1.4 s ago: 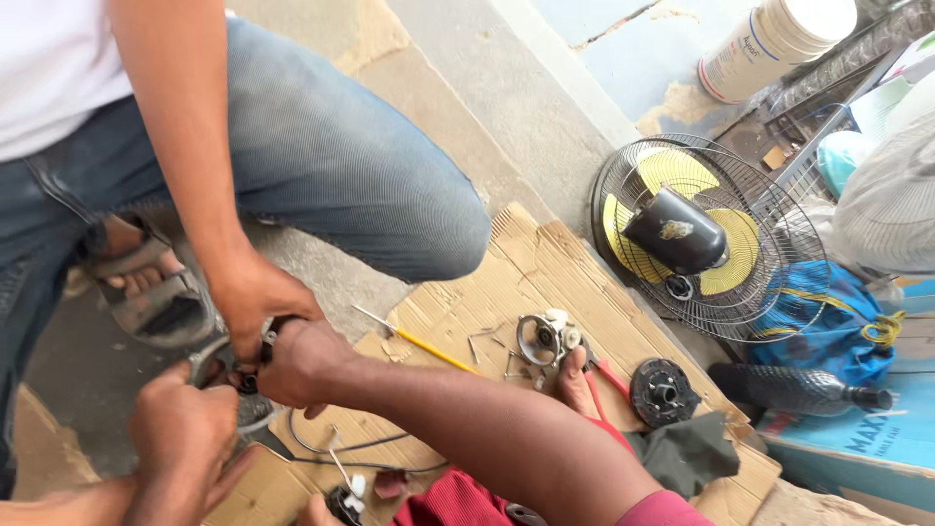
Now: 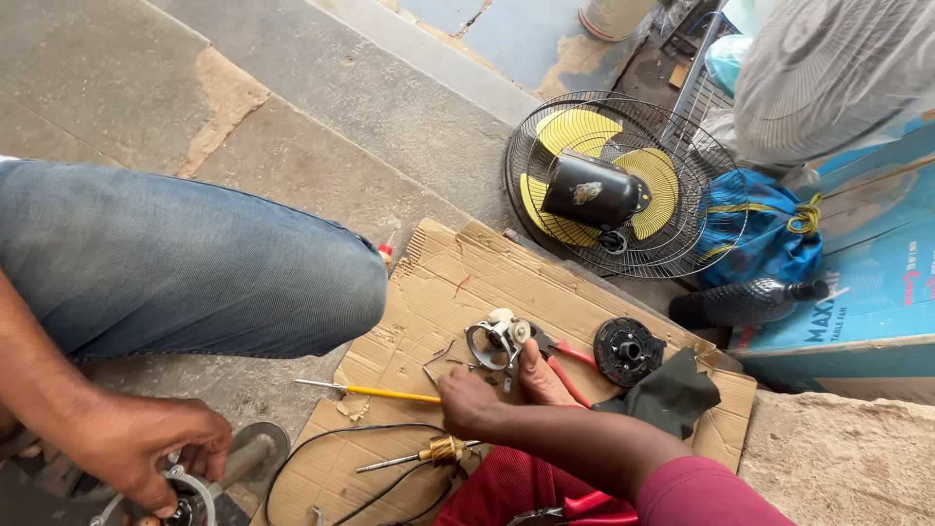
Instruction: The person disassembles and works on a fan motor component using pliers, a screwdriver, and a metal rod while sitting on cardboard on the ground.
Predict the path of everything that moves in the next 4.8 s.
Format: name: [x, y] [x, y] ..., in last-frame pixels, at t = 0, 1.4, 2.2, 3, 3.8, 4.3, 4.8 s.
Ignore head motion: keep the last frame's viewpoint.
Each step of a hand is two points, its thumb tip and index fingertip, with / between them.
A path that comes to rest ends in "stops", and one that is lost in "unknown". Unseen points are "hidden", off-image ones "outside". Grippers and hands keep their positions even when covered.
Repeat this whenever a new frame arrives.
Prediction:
yellow-handled screwdriver: [377, 392] [406, 359] outside outside outside outside outside
large red-handled combination pliers: [573, 511] [573, 511] [573, 511] [562, 470] [418, 355] hidden hidden
left hand: [218, 471]/[187, 486] [147, 505]/[132, 512] outside outside outside outside outside
right hand: [459, 408]/[451, 392] [485, 373]/[484, 377] [551, 437]/[527, 415] [581, 443]/[572, 426] [483, 398]/[456, 371] outside outside

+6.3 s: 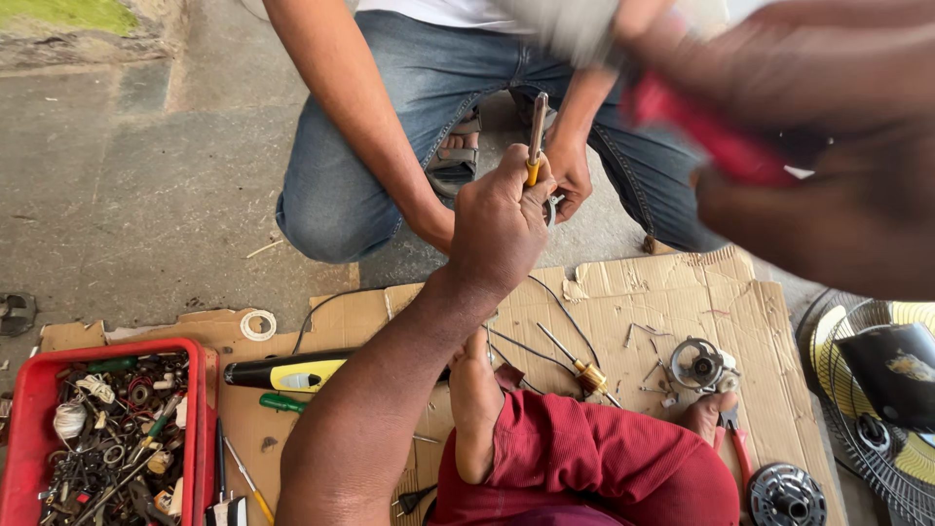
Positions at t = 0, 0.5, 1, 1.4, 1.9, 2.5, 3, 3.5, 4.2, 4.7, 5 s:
yellow-handled screwdriver: [533, 155] [521, 153] [517, 153] [522, 159] [539, 168] [552, 154] [562, 141] [568, 139] [525, 154] [470, 152] [453, 158]
large red-handled combination pliers: [672, 102] [805, 78] [821, 94] [760, 107] [664, 129] [643, 133] [918, 91] [789, 109] [865, 138] [887, 147] [863, 233]
left hand: [552, 171]/[541, 174] [544, 167]/[539, 169] [539, 169]/[533, 168] [540, 171]/[534, 171] [556, 175]/[548, 174] [549, 203]/[538, 201] [574, 156]/[563, 148] [571, 155]/[564, 140] [546, 160]/[543, 155] [505, 167]/[504, 159] [493, 170]/[488, 164]
right hand: [685, 171]/[623, 69] [751, 146]/[746, 41] [787, 174]/[745, 67] [751, 182]/[722, 41] [753, 236]/[670, 123] [713, 210]/[622, 132] [769, 177]/[755, 74] [702, 186]/[696, 102] unknown

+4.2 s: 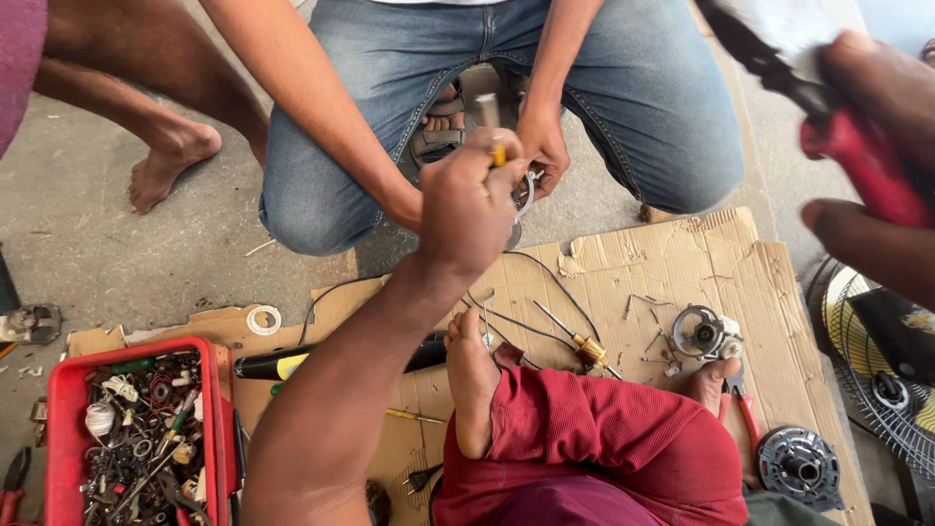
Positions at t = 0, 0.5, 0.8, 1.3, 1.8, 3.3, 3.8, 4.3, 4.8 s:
yellow-handled screwdriver: [497, 148] [440, 150] [423, 158] [406, 156] [506, 145] [453, 151] [464, 161] [486, 153] [507, 146]
large red-handled combination pliers: [863, 101] [891, 104] [870, 197] [861, 183] [672, 101] [692, 47] [664, 59] [660, 114] [757, 249]
left hand: [519, 152]/[515, 147] [477, 163]/[475, 155] [466, 166]/[459, 160] [464, 152]/[447, 156] [525, 155]/[517, 159] [498, 184]/[478, 169] [495, 171]/[487, 173] [541, 165]/[544, 161] [528, 172]/[519, 169]

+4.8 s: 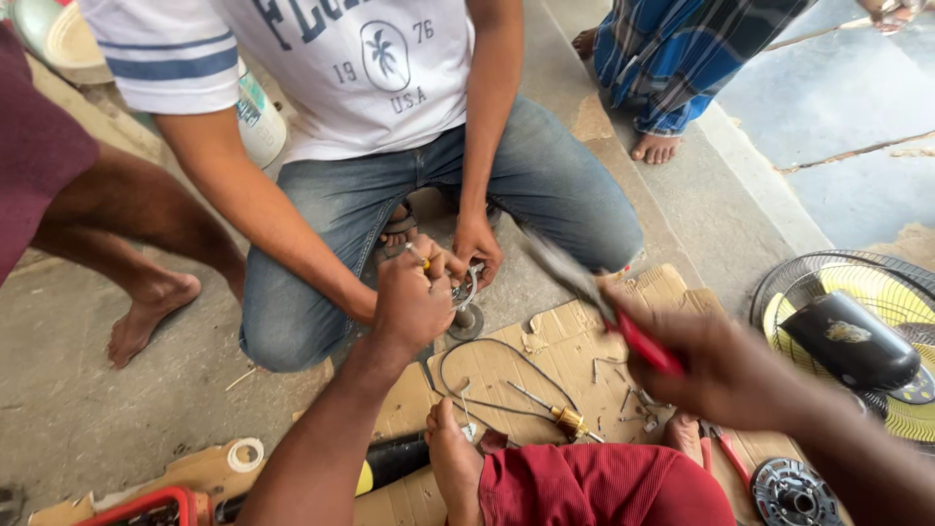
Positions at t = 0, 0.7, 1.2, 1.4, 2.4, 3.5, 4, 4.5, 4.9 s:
yellow-handled screwdriver: [422, 259] [409, 280] [392, 291] [380, 291] [362, 290] [360, 274] [432, 202] [448, 185] [443, 191]
large red-handled combination pliers: [611, 310] [581, 379] [560, 430] [560, 430] [560, 430] [572, 443] [548, 177] [482, 121] [527, 98]
left hand: [446, 274]/[435, 275] [441, 286]/[436, 285] [422, 281]/[408, 290] [415, 276]/[402, 287] [424, 281]/[387, 289] [407, 280]/[384, 277] [446, 229]/[435, 226] [464, 213]/[453, 210] [452, 218]/[443, 218]
right hand: [642, 380]/[612, 313] [771, 115]/[761, 110] [613, 244]/[605, 245] [625, 297]/[618, 298] [635, 391]/[632, 391] [475, 418]/[472, 420] [477, 413]/[477, 410] [481, 417]/[483, 410] [481, 421]/[484, 414]

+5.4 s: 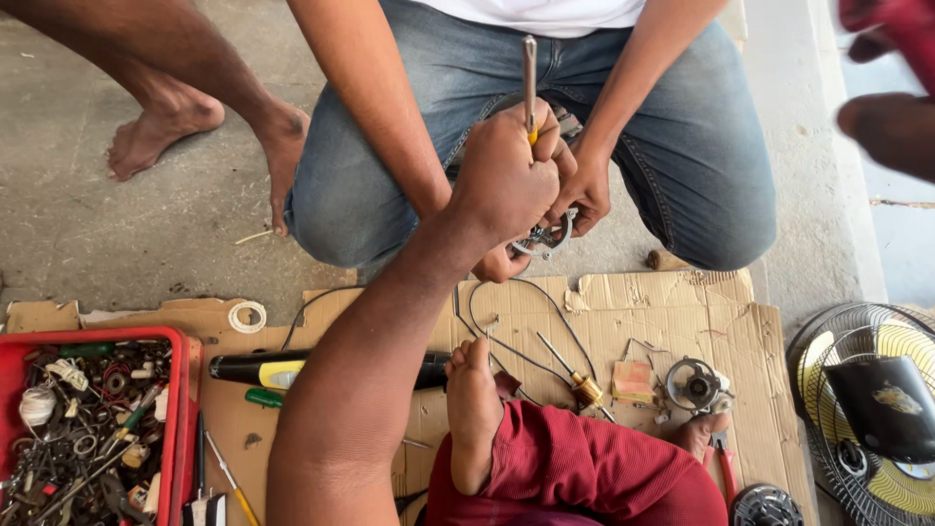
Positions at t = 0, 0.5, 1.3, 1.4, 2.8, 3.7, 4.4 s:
yellow-handled screwdriver: [532, 126] [579, 112] [614, 114] [614, 102] [528, 120] [608, 133] [584, 152]
large red-handled combination pliers: [891, 29] [875, 38] [872, 22] hidden hidden hidden [704, 114]
left hand: [537, 159]/[528, 155] [578, 153]/[569, 152] [606, 158]/[603, 153] [605, 158]/[601, 153] [557, 144]/[546, 127] [613, 164]/[606, 137] [594, 172]/[591, 149]
right hand: [476, 362]/[477, 370] [473, 357]/[481, 360] [472, 357]/[480, 353] [472, 357]/[480, 356] [468, 353]/[458, 366] [472, 333]/[448, 343] [478, 330]/[432, 323]

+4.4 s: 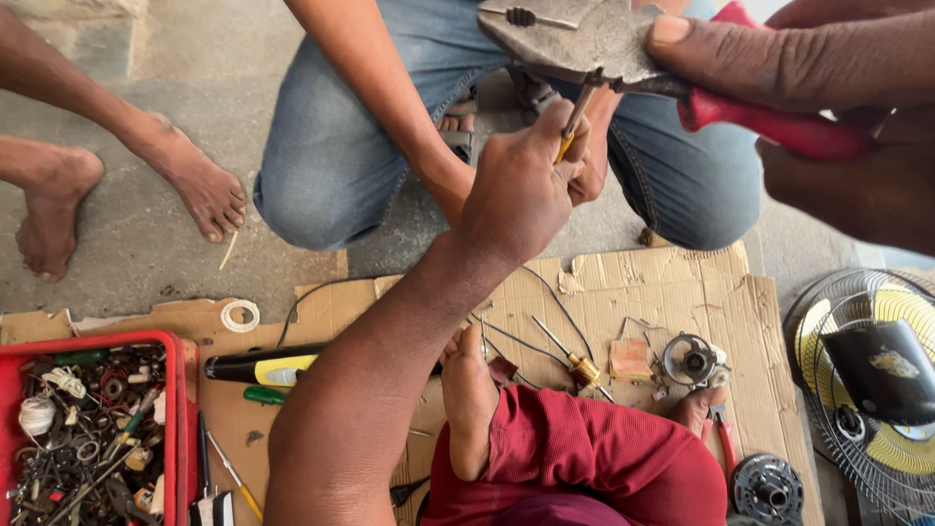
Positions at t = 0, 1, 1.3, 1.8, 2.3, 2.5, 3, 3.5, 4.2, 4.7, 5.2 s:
yellow-handled screwdriver: [568, 134] [564, 115] [521, 109] [589, 90] [655, 102] [620, 97] [597, 97] [561, 107] [591, 108] [534, 105] [612, 128]
large red-handled combination pliers: [687, 88] [811, 46] [909, 41] [869, 67] [907, 25] [889, 28] [851, 34] [898, 29] hidden hidden hidden
left hand: [580, 154]/[575, 131] [570, 147]/[567, 124] [539, 141]/[537, 122] [589, 128]/[590, 115] [609, 139]/[627, 124] [611, 135]/[612, 118] [596, 137]/[586, 108] [568, 142]/[569, 115] [580, 158]/[586, 125] [553, 142]/[552, 118] [593, 155]/[596, 124]
right hand: [475, 322]/[429, 318] [470, 334]/[450, 338] [468, 338]/[455, 342] [466, 330]/[447, 343] [471, 328]/[436, 333] [476, 325]/[434, 326] [465, 343]/[458, 354] [463, 342]/[458, 350] [464, 341]/[457, 350] [464, 347]/[465, 351] [445, 354]/[441, 357]

